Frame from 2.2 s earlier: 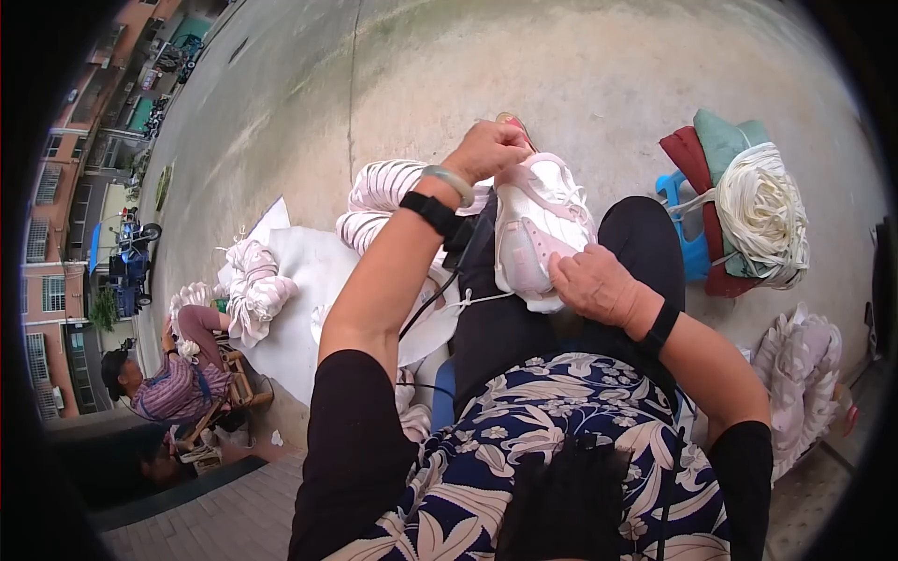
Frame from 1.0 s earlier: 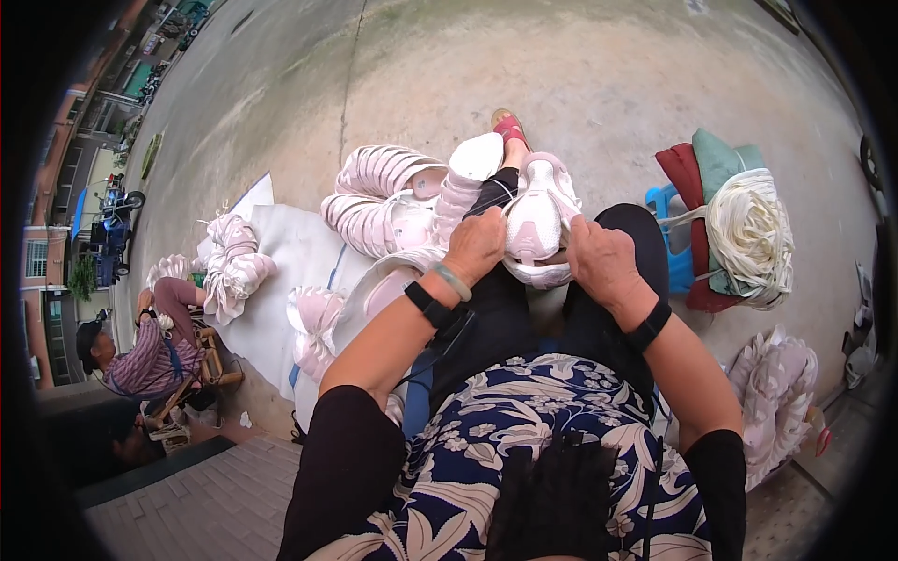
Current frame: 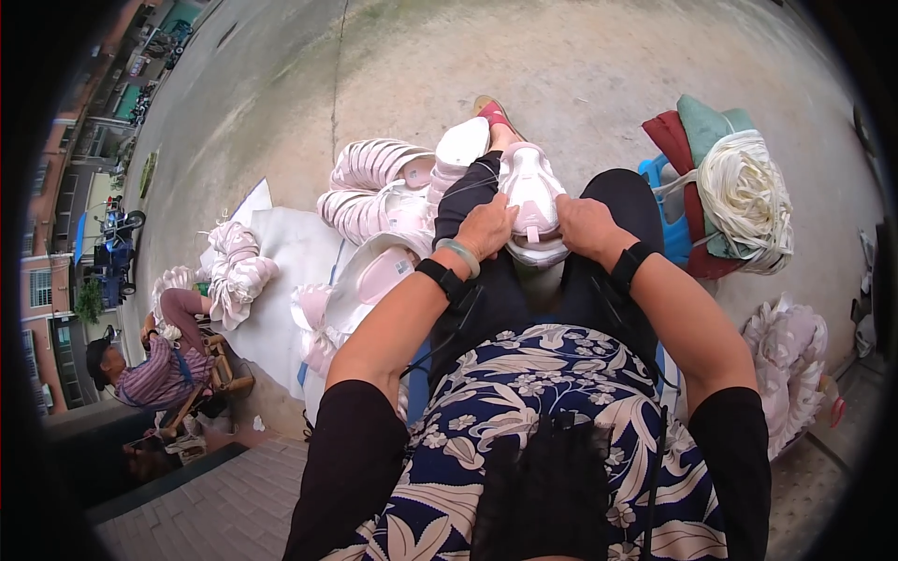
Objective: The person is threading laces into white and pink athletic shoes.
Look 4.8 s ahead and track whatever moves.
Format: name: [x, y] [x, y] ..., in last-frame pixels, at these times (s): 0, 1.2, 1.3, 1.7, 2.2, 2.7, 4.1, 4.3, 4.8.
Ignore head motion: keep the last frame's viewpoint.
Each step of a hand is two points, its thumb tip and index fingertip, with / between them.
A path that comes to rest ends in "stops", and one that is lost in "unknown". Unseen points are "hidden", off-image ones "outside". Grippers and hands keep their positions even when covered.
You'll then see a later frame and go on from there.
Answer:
flat white shoelace: hidden hidden hidden hidden hidden [702, 187] [561, 232] [567, 208] [567, 197]
left hand: [515, 208]/[504, 212] [514, 221]/[498, 218] [514, 220]/[498, 217] [520, 216]/[503, 213] [500, 218]/[495, 212] [506, 224]/[497, 207] [549, 231]/[545, 231] [534, 222]/[532, 225] [545, 209]/[544, 207]
right hand: [564, 223]/[568, 216] [565, 239]/[566, 227] [563, 239]/[564, 223] [566, 238]/[568, 218] [629, 199]/[630, 197] [700, 194]/[703, 194] [572, 233]/[571, 227] [608, 197]/[611, 198] [592, 177]/[590, 170]

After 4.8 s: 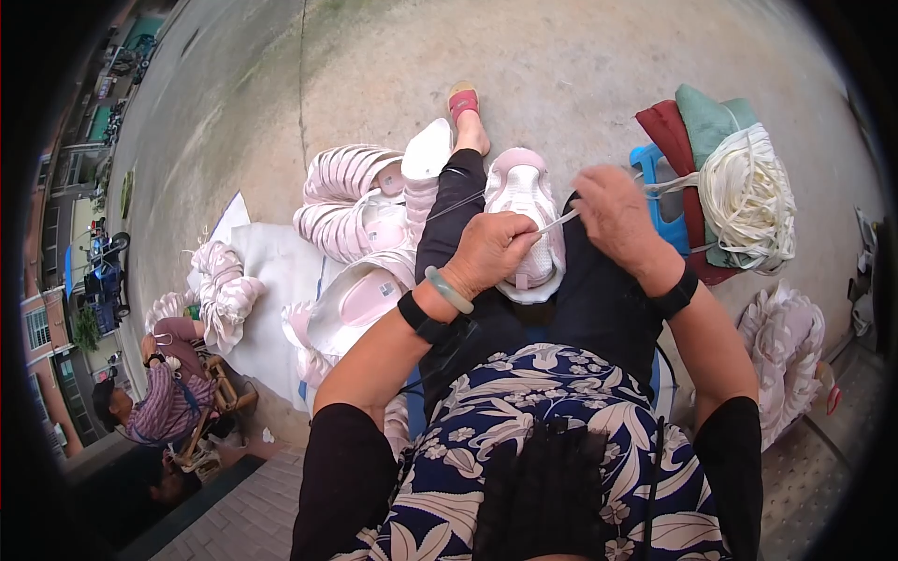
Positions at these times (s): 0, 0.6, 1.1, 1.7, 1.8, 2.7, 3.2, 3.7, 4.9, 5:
flat white shoelace: [557, 223] [525, 207] [528, 207] [525, 206] [524, 206] [519, 216] [524, 213] stops
left hand: [533, 237]/[532, 234] [519, 214]/[511, 205] [521, 214]/[513, 205] [521, 209]/[508, 203] [521, 210]/[508, 205] [506, 260]/[495, 258] [511, 223]/[508, 208] [515, 220]/[511, 211] [448, 224]/[459, 215] [378, 205]/[382, 206]
right hand: [586, 199]/[584, 191] [548, 212]/[550, 216] [549, 210]/[549, 213] [544, 207]/[545, 207] [541, 206]/[543, 206] [539, 220]/[539, 216] [542, 213]/[544, 211] [529, 210]/[533, 211] [613, 220]/[616, 221] [645, 209]/[646, 210]

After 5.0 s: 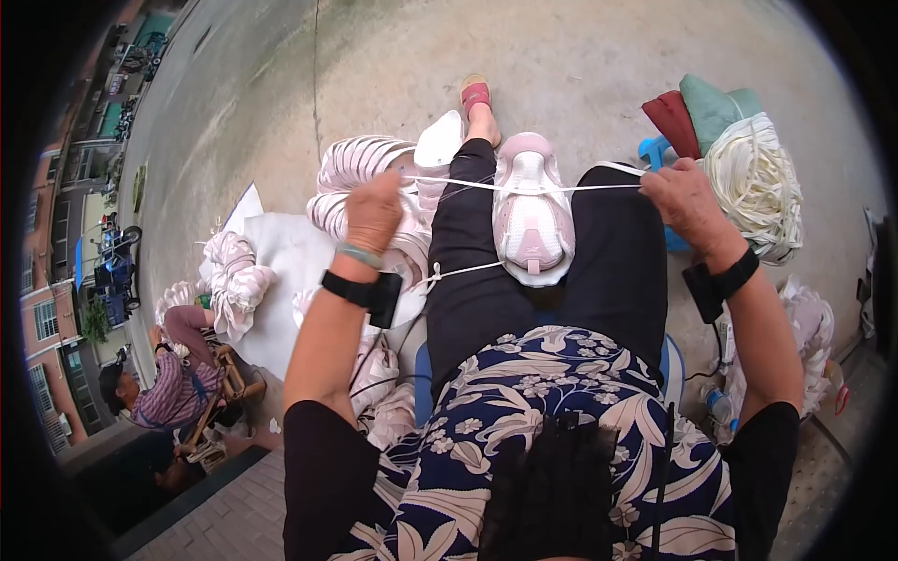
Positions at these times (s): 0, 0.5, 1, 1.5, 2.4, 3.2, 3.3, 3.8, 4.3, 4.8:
flat white shoelace: [532, 189] [524, 199] [534, 179] [535, 183] [525, 186] [529, 187] [529, 187] [531, 187] [521, 190] [509, 192]
left hand: [392, 185]/[395, 186] [188, 193]/[185, 190] [91, 212]/[88, 202] [93, 211]/[98, 215] [535, 222]/[536, 210] [535, 222]/[539, 205] [535, 222]/[539, 205] [536, 222]/[539, 205] [526, 216]/[526, 211] [501, 201]/[500, 209]
right hand: [651, 190]/[652, 192] [832, 166]/[831, 150] unknown

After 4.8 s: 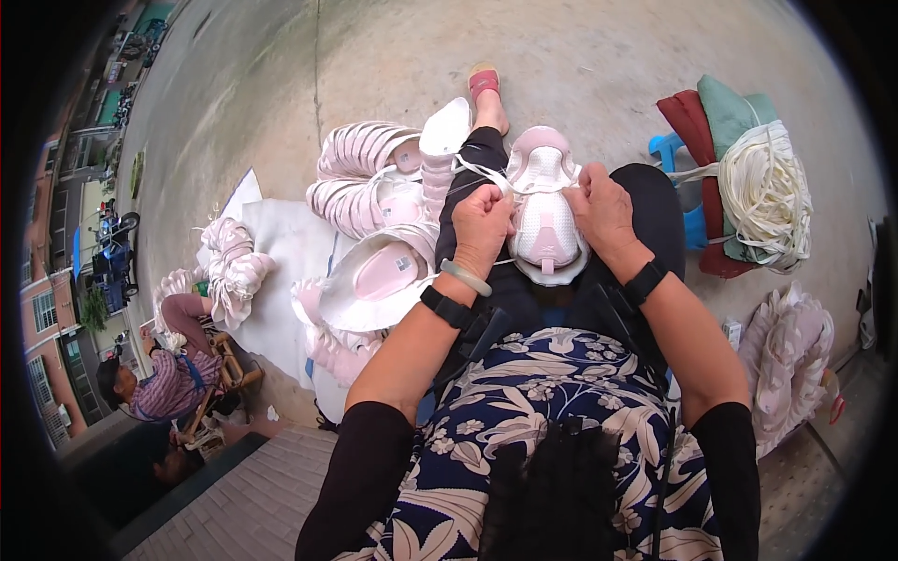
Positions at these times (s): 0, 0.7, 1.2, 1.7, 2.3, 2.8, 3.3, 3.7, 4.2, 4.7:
flat white shoelace: [519, 187] [520, 180] [519, 168] [517, 168] [516, 169] [519, 172] [519, 168] [513, 172] [529, 210] [585, 227]
left hand: [511, 196]/[509, 203] [513, 186]/[506, 189] [519, 182]/[514, 179] [528, 198]/[522, 181] [512, 207]/[510, 190] [517, 216]/[520, 186] [515, 206]/[529, 181] [515, 202]/[525, 189] [515, 210]/[509, 186] [519, 208]/[502, 186]
right hand: [569, 190]/[579, 189] [540, 221]/[538, 193] [541, 220]/[540, 186] [542, 220]/[540, 186] [535, 218]/[533, 188] [534, 213]/[536, 189] [538, 202]/[530, 179] [529, 199]/[528, 189] [554, 272]/[567, 276] [705, 345]/[715, 350]

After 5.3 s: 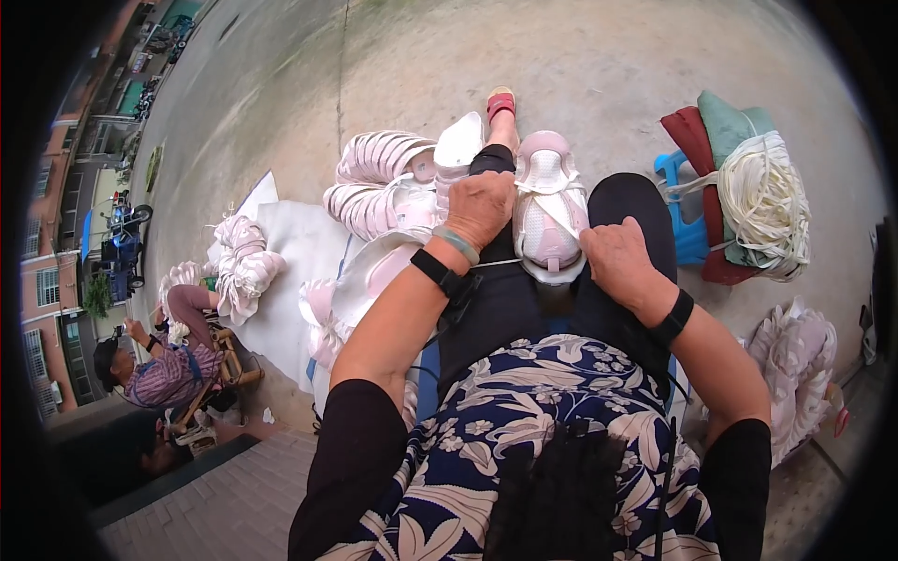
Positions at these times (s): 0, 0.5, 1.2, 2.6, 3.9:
flat white shoelace: [554, 217] [579, 253] [555, 225] [563, 254] [568, 267]
left hand: [512, 188]/[506, 191] [522, 200]/[523, 185] [519, 203]/[512, 193] [557, 201]/[528, 151] [556, 216]/[547, 218]
right hand: [590, 253]/[590, 252] [667, 383]/[677, 383] [591, 264]/[595, 263] [572, 207]/[572, 188] [579, 208]/[581, 198]

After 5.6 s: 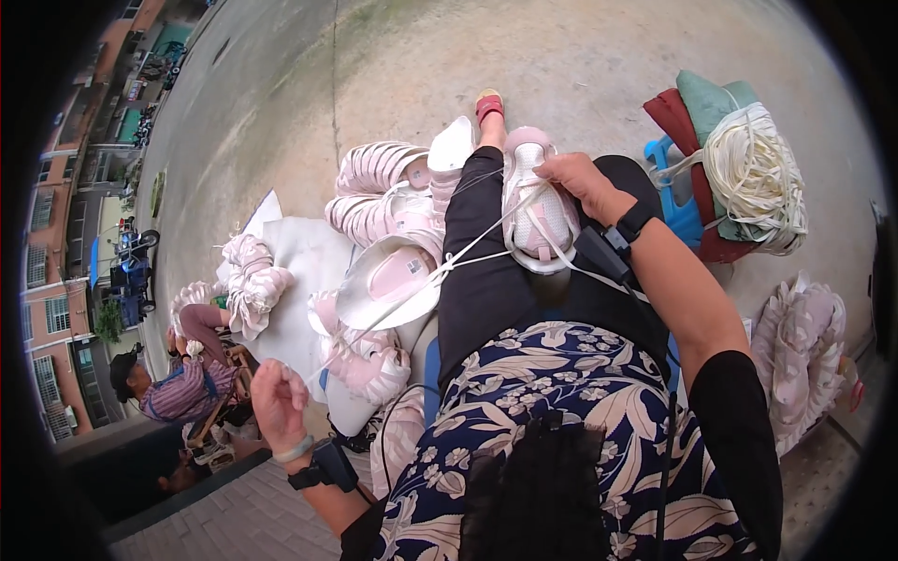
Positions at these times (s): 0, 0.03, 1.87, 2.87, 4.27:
flat white shoelace: [514, 210] [516, 210] [557, 208] [549, 226] [539, 246]
left hand: [269, 364]/[281, 376] [277, 369]/[288, 381] [440, 194]/[451, 199] [545, 218]/[550, 227] [597, 328]/[573, 333]
right hand: [537, 167]/[538, 177] [537, 169]/[539, 177] [859, 187]/[858, 164] [541, 212]/[541, 219] [573, 159]/[580, 149]

